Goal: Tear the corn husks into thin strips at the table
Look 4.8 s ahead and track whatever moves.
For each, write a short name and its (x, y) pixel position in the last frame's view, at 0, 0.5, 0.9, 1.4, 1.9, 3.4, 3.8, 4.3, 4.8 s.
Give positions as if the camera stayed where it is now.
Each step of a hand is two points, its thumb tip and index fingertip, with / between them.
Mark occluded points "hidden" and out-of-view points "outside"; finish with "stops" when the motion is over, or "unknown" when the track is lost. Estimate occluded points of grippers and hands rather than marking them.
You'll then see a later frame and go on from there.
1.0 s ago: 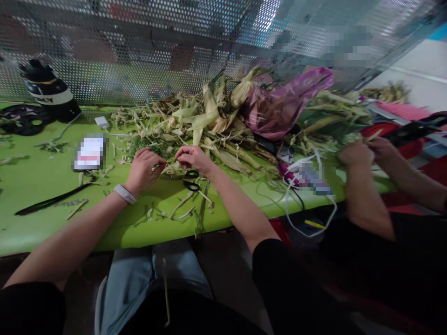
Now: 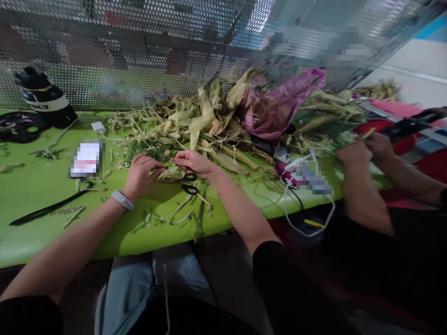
pale corn husk piece: (169, 171) (170, 173) (170, 172) (161, 161) (161, 175) (167, 160) (163, 151) (157, 152) (156, 151)
left hand: (164, 168)/(162, 170) (163, 168)/(164, 170) (164, 168)/(161, 169) (149, 150)/(149, 160) (160, 160)/(156, 165) (168, 171)/(166, 165) (154, 156)/(152, 151) (146, 151)/(143, 146) (145, 150)/(143, 146)
right hand: (168, 161)/(177, 164) (169, 158)/(178, 161) (177, 167)/(181, 167) (173, 149)/(178, 157) (170, 156)/(179, 162) (174, 169)/(178, 172) (181, 153)/(182, 150) (189, 189)/(188, 182) (190, 191)/(188, 182)

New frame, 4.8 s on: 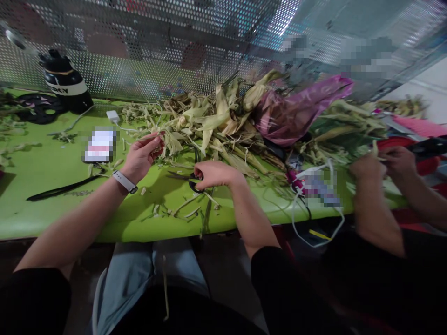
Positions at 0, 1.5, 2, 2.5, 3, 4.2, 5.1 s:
black-handled scissors: (189, 179) (191, 168) (194, 171) (200, 160) (191, 159) (191, 159) (187, 153)
right hand: (199, 186)/(198, 177) (203, 176)/(199, 166) (206, 179)/(206, 176) (201, 171)/(201, 161) (187, 170)/(193, 160) (188, 169)/(193, 161) (189, 166)/(195, 158)

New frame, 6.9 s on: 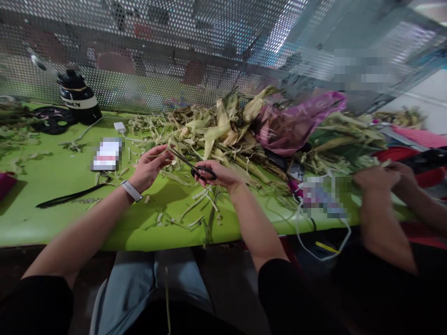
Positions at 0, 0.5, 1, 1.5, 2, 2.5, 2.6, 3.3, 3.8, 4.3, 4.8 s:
black-handled scissors: (193, 167) (194, 167) (193, 170) (185, 187) (187, 190) stops
pale corn husk piece: (172, 160) (173, 160) (176, 159) (172, 162) (170, 173) (176, 180) (184, 170) (191, 176) (232, 143) (191, 170) (184, 171)
left hand: (169, 154)/(169, 149) (172, 157)/(171, 151) (172, 157)/(172, 152) (166, 150)/(165, 150) (168, 151)/(163, 154) (183, 165)/(178, 161) (183, 166)/(179, 145) (190, 175)/(188, 173) (190, 179)/(191, 171) (187, 166)/(185, 160) (183, 166)/(179, 166)
right hand: (195, 173)/(196, 179) (194, 172)/(195, 178) (194, 182)/(199, 178) (190, 193)/(187, 183) (191, 171)/(194, 170) (183, 175)/(185, 173) (189, 164)/(191, 165) (193, 162)/(198, 160) (246, 132)/(245, 136) (189, 159)/(189, 161) (187, 164)/(186, 161)

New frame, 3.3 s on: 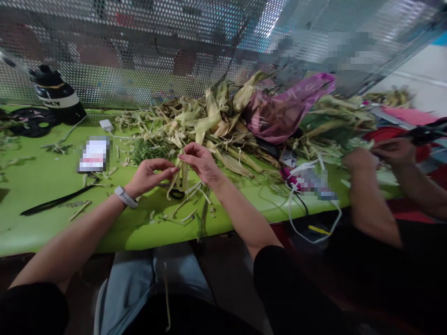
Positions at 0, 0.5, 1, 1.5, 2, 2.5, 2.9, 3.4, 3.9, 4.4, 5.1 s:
pale corn husk piece: (180, 172) (221, 135) (179, 166) (172, 167) (169, 171) (162, 171) (163, 164) (163, 163) (159, 160) (165, 179) (167, 178)
left hand: (178, 171)/(177, 169) (179, 175)/(179, 166) (174, 162)/(172, 156) (171, 162)/(167, 162) (176, 167)/(168, 164) (170, 157)/(168, 165) (161, 150)/(164, 156) (163, 153)/(163, 156) (156, 152)/(158, 146) (170, 166)/(174, 162) (173, 166)/(167, 162)
right hand: (180, 157)/(186, 155) (234, 123)/(234, 127) (175, 155)/(177, 157) (174, 160)/(174, 156) (175, 158)/(175, 159) (177, 161)/(172, 157) (177, 161)/(178, 162) (180, 154)/(183, 157) (168, 172)/(171, 175) (178, 156)/(177, 149) (185, 152)/(181, 150)

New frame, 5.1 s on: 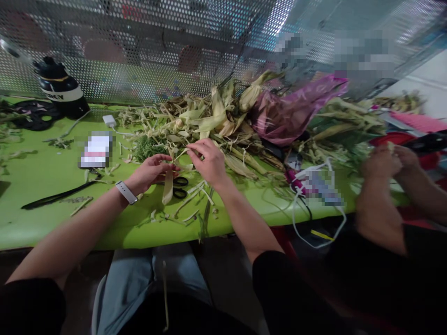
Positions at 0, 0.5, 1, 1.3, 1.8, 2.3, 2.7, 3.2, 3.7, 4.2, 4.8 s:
pale corn husk piece: (170, 176) (178, 181) (170, 169) (175, 167) (198, 163) (185, 162) (178, 162) (182, 166) (184, 173) (178, 162) (163, 152)
left hand: (176, 165)/(170, 160) (176, 173)/(179, 161) (165, 151)/(169, 150) (173, 161)/(177, 158) (173, 154)/(171, 158) (189, 178)/(180, 181) (189, 176)/(179, 184) (186, 172)/(178, 179) (171, 154)/(168, 161) (171, 152)/(170, 161) (167, 148)/(166, 151)
right hand: (189, 151)/(185, 149) (175, 174)/(179, 177) (178, 158)/(173, 151) (181, 151)/(181, 152) (195, 147)/(196, 148) (179, 159)/(180, 161) (182, 151)/(190, 157) (181, 151)/(184, 159) (180, 152)/(173, 164) (191, 142)/(182, 161) (166, 172)/(167, 171)

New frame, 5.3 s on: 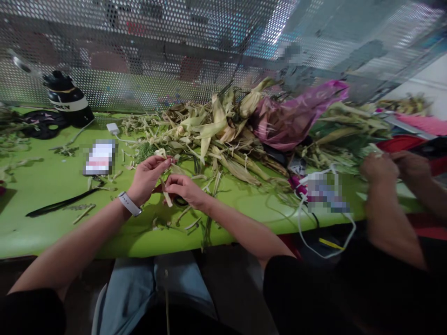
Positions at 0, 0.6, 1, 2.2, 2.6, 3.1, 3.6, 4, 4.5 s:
pale corn husk piece: (166, 178) (179, 164) (173, 163) (181, 166) (182, 162) (175, 152) (173, 158) (174, 165) (179, 164)
left hand: (174, 161)/(170, 162) (176, 167)/(174, 169) (171, 160)/(169, 162) (176, 172)/(177, 175) (178, 165)/(172, 171) (169, 157)/(166, 160) (167, 160)/(163, 161) (172, 166)/(167, 165) (171, 164)/(168, 162)
right hand: (163, 189)/(168, 189) (183, 161)/(183, 160) (174, 167)/(179, 155) (187, 158)/(188, 161) (180, 162)/(185, 156) (179, 162)/(189, 142) (181, 167)/(179, 167) (182, 173)/(182, 172) (190, 160)/(189, 158)

